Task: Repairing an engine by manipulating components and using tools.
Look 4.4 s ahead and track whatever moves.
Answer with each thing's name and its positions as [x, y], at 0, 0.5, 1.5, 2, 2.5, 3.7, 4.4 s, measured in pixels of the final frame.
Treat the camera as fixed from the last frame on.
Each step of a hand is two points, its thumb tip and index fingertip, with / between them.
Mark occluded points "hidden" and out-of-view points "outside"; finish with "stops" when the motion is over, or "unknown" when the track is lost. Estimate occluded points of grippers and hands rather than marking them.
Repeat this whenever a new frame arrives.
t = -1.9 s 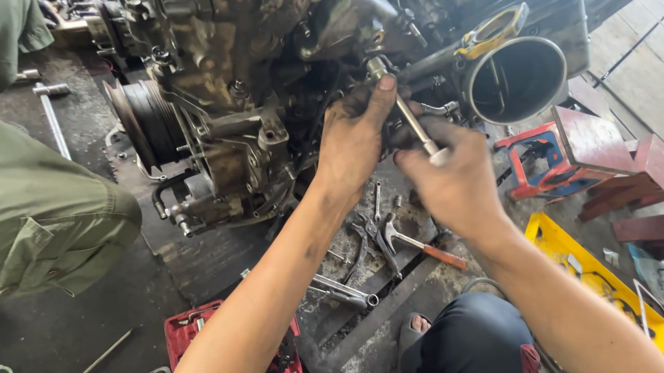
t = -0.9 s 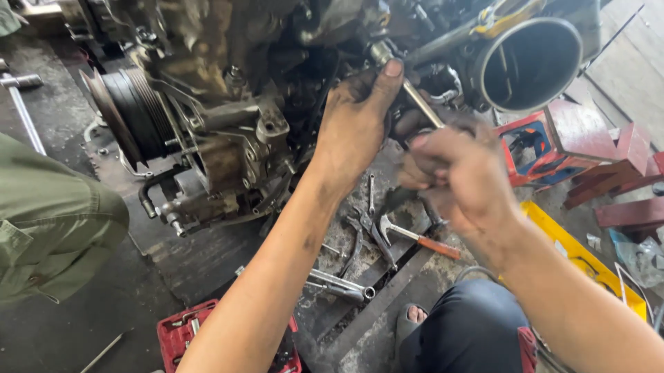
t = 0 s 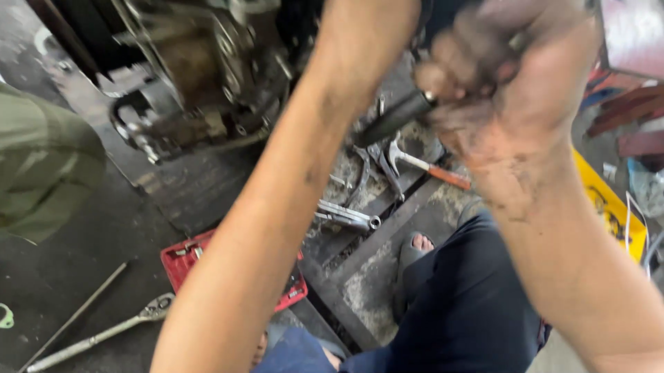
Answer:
socket wrench with steel extension and dark handle: [427, 97] [426, 85] [470, 27] [460, 24] [482, 18] [468, 14] [474, 3]
left hand: outside/[409, 21] outside/[379, 20] outside outside outside outside outside
right hand: [497, 8]/[507, 30] [470, 30]/[471, 47] [439, 36]/[450, 18] [448, 32]/outside [459, 27]/[438, 5] [475, 1]/outside [395, 58]/[398, 35]

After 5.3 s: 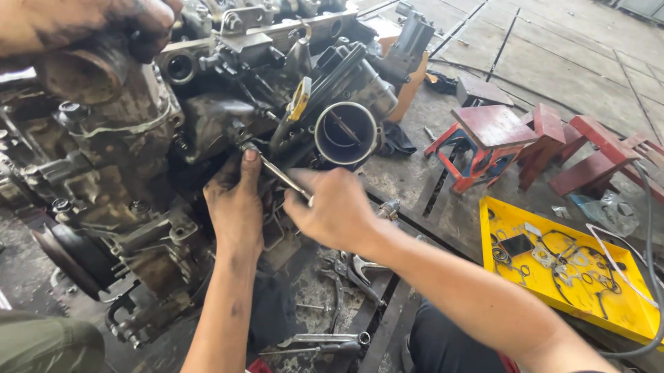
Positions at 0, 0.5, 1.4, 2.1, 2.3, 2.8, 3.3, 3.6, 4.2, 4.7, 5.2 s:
socket wrench with steel extension and dark handle: [299, 190] [288, 185] [284, 189] [283, 185] [283, 187] [282, 184] [287, 183] [285, 186] [310, 197] [359, 338] [381, 320]
chrome socket: [250, 150] [244, 150] [241, 153] [242, 154] [244, 155] [242, 153] [248, 155] [246, 157] hidden hidden outside
left hand: [254, 151]/[264, 157] [250, 150]/[261, 162] [248, 150]/[256, 171] [241, 150]/[254, 166] [242, 150]/[258, 166] [240, 149]/[256, 166] [247, 150]/[251, 157] [246, 152]/[258, 162] [265, 168]/[265, 172] outside outside
right hand: [286, 198]/[292, 187] [293, 191]/[278, 193] [288, 196]/[274, 198] [283, 195]/[274, 191] [283, 197]/[273, 194] [284, 192]/[270, 188] [286, 192]/[285, 177] [287, 196]/[280, 185] [312, 209]/[306, 190] [372, 333]/[359, 334] [383, 319]/[385, 328]

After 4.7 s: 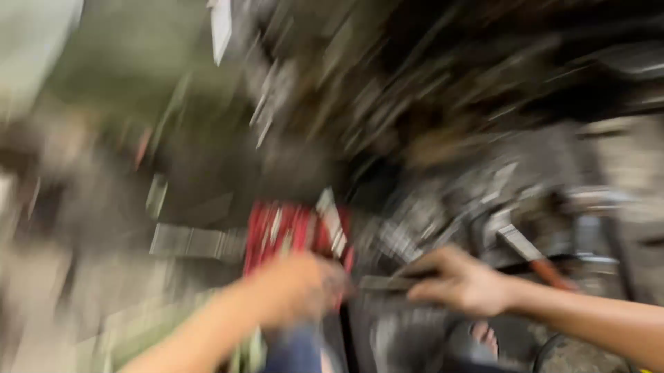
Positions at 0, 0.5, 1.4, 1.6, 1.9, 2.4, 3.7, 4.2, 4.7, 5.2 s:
socket wrench with steel extension and dark handle: [399, 283] [435, 287] [443, 280] [445, 278] [447, 278] [445, 286] [435, 230] [415, 232] [442, 242] [497, 225]
chrome socket: hidden [253, 221] [262, 222] [270, 224] hidden hidden hidden hidden hidden hidden
small chrome socket: hidden hidden hidden hidden hidden hidden [350, 214] [369, 209] [408, 198] [454, 186]
left hand: [337, 295]/[335, 283] [269, 220]/[261, 223] [271, 224]/[263, 223] [274, 229]/[268, 222] [259, 234]/[265, 222] [272, 234]/[274, 223] [351, 187]/[338, 199] [365, 181]/[360, 204] [404, 179]/[401, 213] [468, 159]/[453, 187]
right hand: [414, 293]/[403, 279] [437, 288]/[431, 295] [446, 279]/[444, 286] [448, 279]/[446, 286] [449, 278]/[449, 289] [447, 288]/[445, 297] [437, 242]/[427, 234] [422, 246]/[415, 219] [443, 257]/[439, 234] [491, 233]/[487, 221]

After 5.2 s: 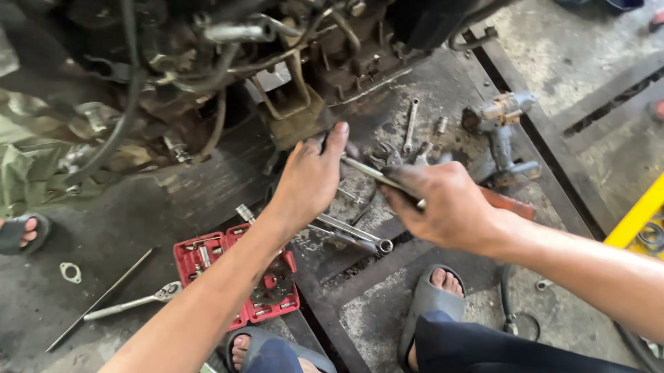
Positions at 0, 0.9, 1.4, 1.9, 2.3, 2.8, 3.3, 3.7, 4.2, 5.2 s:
socket wrench with steel extension and dark handle: [394, 184] [404, 120] [401, 56] [413, 54] [390, 58] [388, 68] [396, 76] [403, 83] [412, 91] [413, 78]
left hand: [339, 124]/[345, 156] [369, 51]/[367, 64] [365, 8]/[385, 23] [372, 16]/[387, 25] [359, 29]/[368, 24] [375, 99]/[374, 104] [365, 99]/[359, 82] [350, 93]/[362, 66] [395, 75]/[408, 72] [372, 22]/[396, 18]
right hand: [391, 194]/[388, 182] [392, 126]/[388, 133] [403, 70]/[395, 61] [383, 59]/[389, 37] [379, 84]/[385, 63] [399, 76]/[403, 63] [433, 59]/[448, 97] [445, 76]/[459, 98] [407, 89]/[401, 68] [408, 91]/[392, 80]

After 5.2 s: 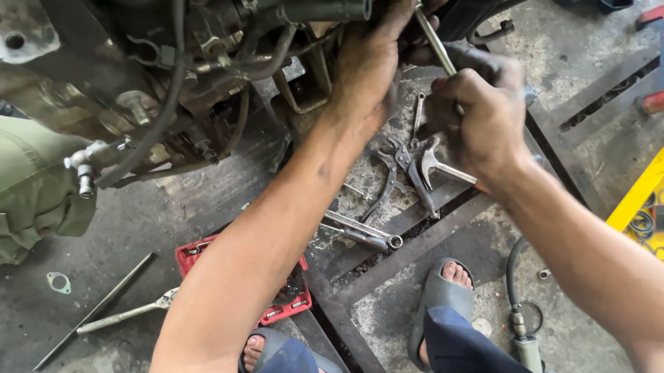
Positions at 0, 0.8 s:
socket wrench with steel extension and dark handle: [448, 67] [453, 81]
left hand: [404, 5]/[424, 1] outside
right hand: [450, 81]/[427, 69] [435, 105]/[445, 48]

